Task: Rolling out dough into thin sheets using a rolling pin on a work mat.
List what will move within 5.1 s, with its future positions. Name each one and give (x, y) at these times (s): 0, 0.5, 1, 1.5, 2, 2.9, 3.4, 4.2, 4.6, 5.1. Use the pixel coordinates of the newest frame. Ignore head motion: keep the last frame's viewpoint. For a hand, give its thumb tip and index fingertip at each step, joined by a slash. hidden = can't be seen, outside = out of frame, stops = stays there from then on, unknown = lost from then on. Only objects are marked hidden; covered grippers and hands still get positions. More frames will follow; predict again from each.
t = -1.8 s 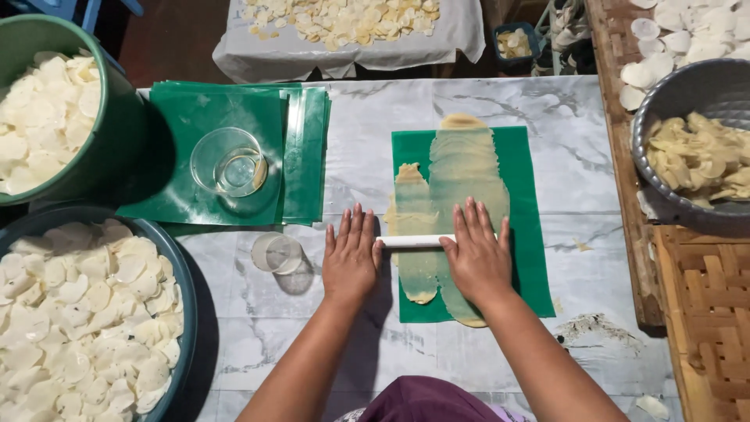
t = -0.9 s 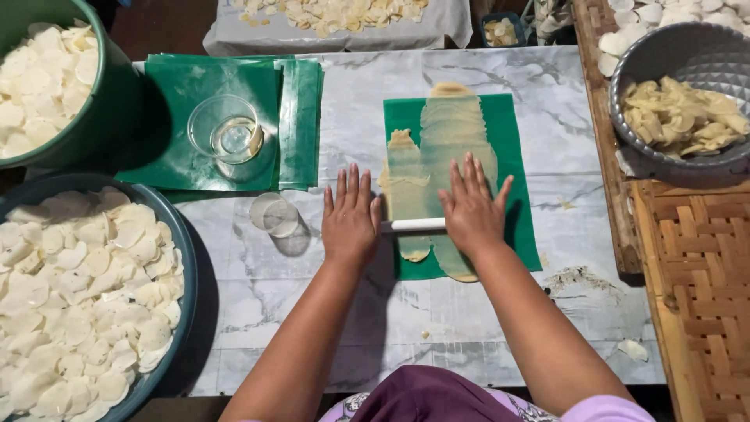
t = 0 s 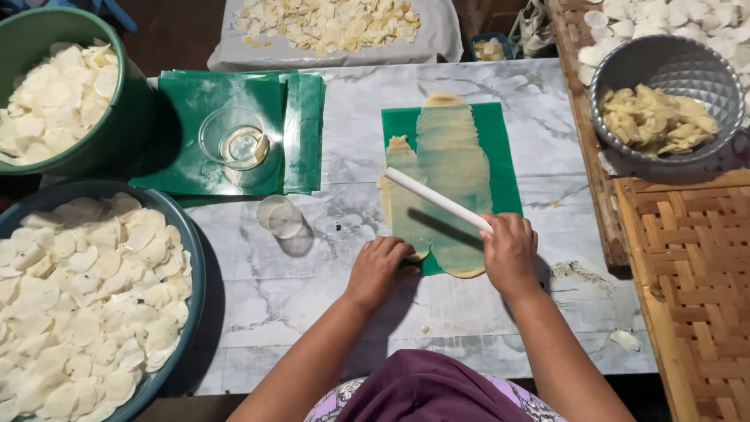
white rolling pin: (445, 204) (456, 207) (418, 235) (409, 230) (408, 217) (408, 209) (414, 198) (408, 184) (406, 168) (414, 185)
left hand: (414, 272)/(411, 252) (405, 226)/(404, 228) (380, 227)/(367, 201) (375, 220)/(360, 194) (375, 193)/(358, 171) (370, 176)/(356, 154) (373, 195)/(357, 172) (371, 164)/(359, 141) (368, 119)/(352, 103) (384, 162)/(388, 154)
right hand: (482, 236)/(483, 221) (494, 238)/(495, 224) (436, 243)/(439, 215) (422, 217)/(430, 187) (418, 190)/(431, 161) (418, 172)/(431, 147) (416, 202)/(431, 168) (415, 179)/(424, 148) (409, 127)/(421, 102) (420, 196)/(419, 181)

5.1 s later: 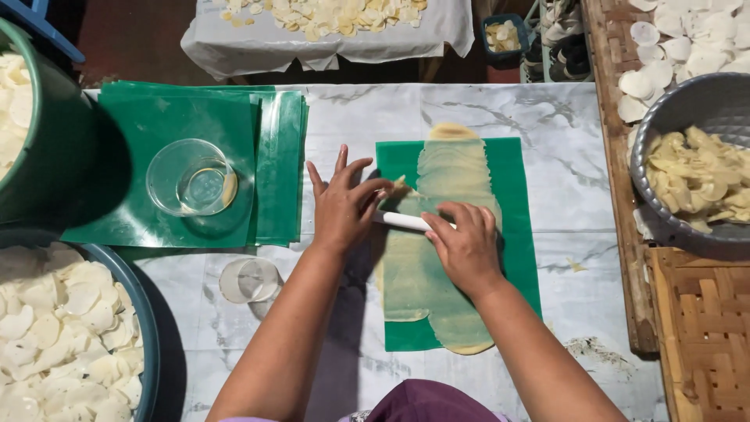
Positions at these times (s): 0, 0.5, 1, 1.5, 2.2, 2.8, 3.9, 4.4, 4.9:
white rolling pin: (420, 224) (424, 195) (423, 200) (422, 203) (421, 203) (415, 186) (420, 198) (414, 219) (416, 231)
left hand: (385, 196)/(389, 187) (380, 170)/(366, 147) (377, 185)/(362, 157) (372, 204)/(357, 174) (370, 201)/(354, 170) (365, 157)/(345, 128) (368, 198)/(350, 170) (365, 200)/(349, 169) (370, 180)/(348, 151)
right hand: (427, 236)/(425, 218) (426, 203)/(425, 183) (412, 212)/(434, 172) (419, 227)/(442, 185) (419, 222)/(445, 178) (414, 171)/(442, 131) (425, 203)/(444, 168) (429, 203)/(438, 169) (437, 181)/(453, 151)

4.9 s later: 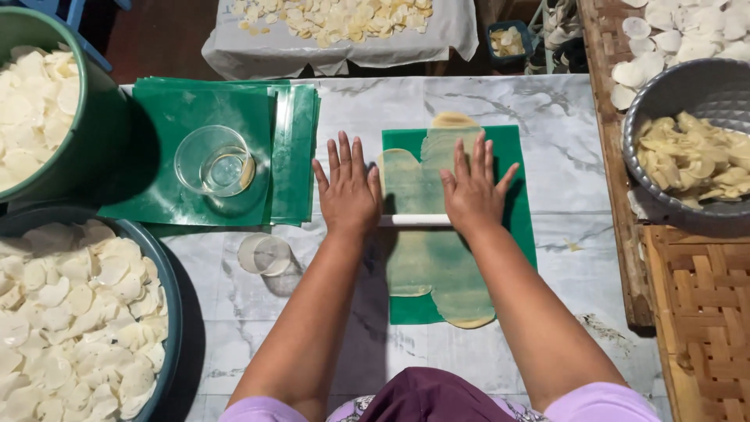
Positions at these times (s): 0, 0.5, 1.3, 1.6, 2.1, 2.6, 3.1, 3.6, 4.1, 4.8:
white rolling pin: (422, 220) (421, 244) (425, 269) (425, 269) (434, 313) (444, 333) (448, 317) (452, 306) (450, 324) (420, 317)
large lump of yellow dough: hidden hidden hidden hidden hidden hidden outside outside (561, 222) (424, 272)
left hand: (377, 169)/(357, 141) (376, 230)/(361, 198) (375, 248)/(364, 215) (375, 213)/(350, 181) (389, 295)/(376, 260) (371, 310)/(381, 292) (380, 313)/(383, 294) (382, 305)/(387, 289) (375, 308)/(383, 296) (357, 308)/(361, 293)
right hand: (442, 171)/(459, 142) (442, 228)/(451, 194) (447, 241)/(452, 208) (447, 210)/(460, 178) (456, 297)/(460, 260) (484, 326)/(479, 309) outside outside (587, 209)/(581, 200) (452, 266)/(442, 259)

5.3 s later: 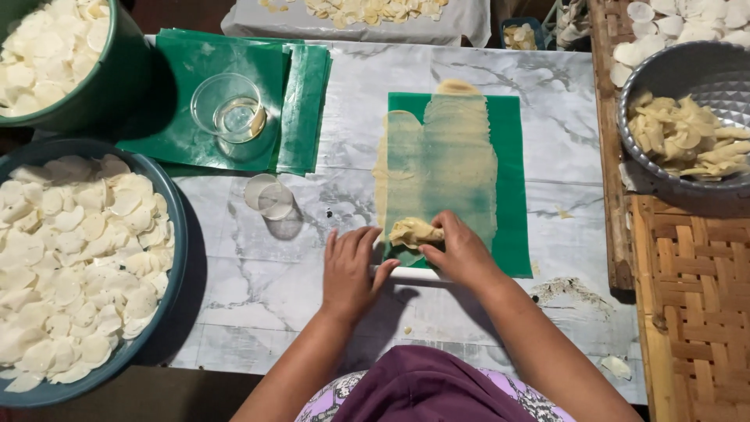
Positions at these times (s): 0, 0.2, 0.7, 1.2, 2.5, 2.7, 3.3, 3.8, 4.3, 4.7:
white rolling pin: (408, 274) (404, 275) (404, 275) (404, 275) (414, 289) (428, 263) (421, 232) (421, 223) (421, 247) (423, 275)
large lump of yellow dough: (415, 233) (420, 230) (458, 167) (427, 174) (414, 119) stops
small piece of yellow dough: hidden hidden hidden hidden (399, 251) (399, 251) (402, 246) (403, 248) (407, 256) (409, 264)
left hand: (398, 261)/(379, 228) (420, 247)/(407, 213) (408, 247)/(408, 241) (403, 259)/(398, 247) (363, 293)/(370, 282) (379, 268)/(381, 251) (388, 228)/(386, 201) (385, 203)/(376, 177) (384, 218)/(376, 189) (387, 277)/(379, 243)
right hand: (422, 251)/(433, 227) (423, 241)/(424, 222) (472, 174)/(468, 160) (439, 180)/(433, 165) (421, 308)/(419, 280) (439, 280)/(430, 257) (421, 230)/(435, 197) (422, 201)/(438, 171) (436, 217)/(446, 188) (443, 281)/(448, 246)

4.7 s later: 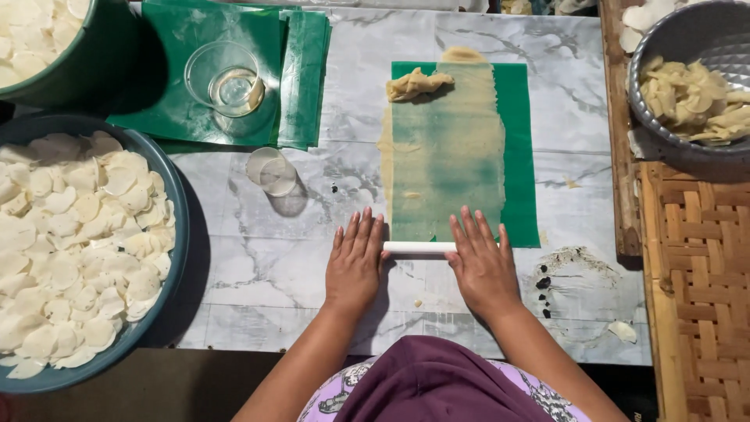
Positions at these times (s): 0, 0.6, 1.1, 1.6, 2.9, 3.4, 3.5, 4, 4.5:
white rolling pin: (427, 247) (425, 198) (439, 235) (435, 218) (417, 91) (417, 76) (418, 79) (418, 76) (427, 84)
large lump of yellow dough: (418, 84) (418, 84) (418, 84) (418, 84) (416, 77) (414, 66) (416, 64) (417, 69) (417, 60)
left hand: (388, 251)/(380, 217) (387, 160)/(368, 129) (392, 239)/(383, 205) (388, 203)/(376, 173) (391, 112)/(391, 95) (386, 73)/(372, 53) (385, 92)/(372, 69) (385, 70)/(369, 47) (379, 93)/(370, 68)
right hand: (447, 254)/(451, 218) (443, 172)/(453, 144) (455, 253)/(464, 218) (445, 218)/(461, 183) (444, 109)/(441, 82) (432, 75)/(464, 41) (435, 99)/(465, 57) (431, 74)/(464, 38) (446, 112)/(444, 84)

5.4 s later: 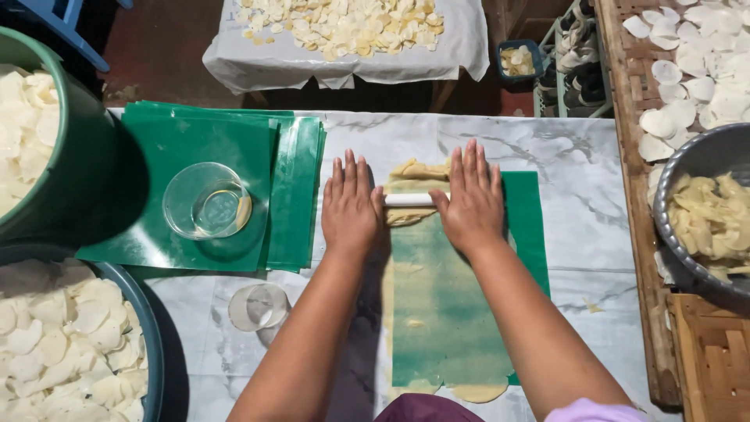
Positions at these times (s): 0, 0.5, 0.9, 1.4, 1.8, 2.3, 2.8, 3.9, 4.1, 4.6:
white rolling pin: (415, 199) (411, 217) (416, 208) (414, 209) (414, 204) (415, 191) (412, 198) (409, 208) (407, 212) (411, 237)
left hand: (381, 189)/(361, 161) (366, 216)/(372, 203) (378, 184)/(368, 160) (376, 185)/(363, 156) (376, 182)/(360, 152) (376, 156)/(357, 126) (370, 179)/(354, 148) (369, 206)/(354, 179) (361, 170)/(346, 140) (369, 229)/(353, 195)
right hand: (430, 191)/(457, 151) (451, 230)/(443, 206) (439, 185)/(462, 154) (438, 187)/(463, 150) (434, 182)/(457, 146) (432, 155)/(457, 115) (435, 179)/(454, 144) (427, 217)/(441, 182) (437, 157)/(457, 124) (429, 250)/(454, 212)

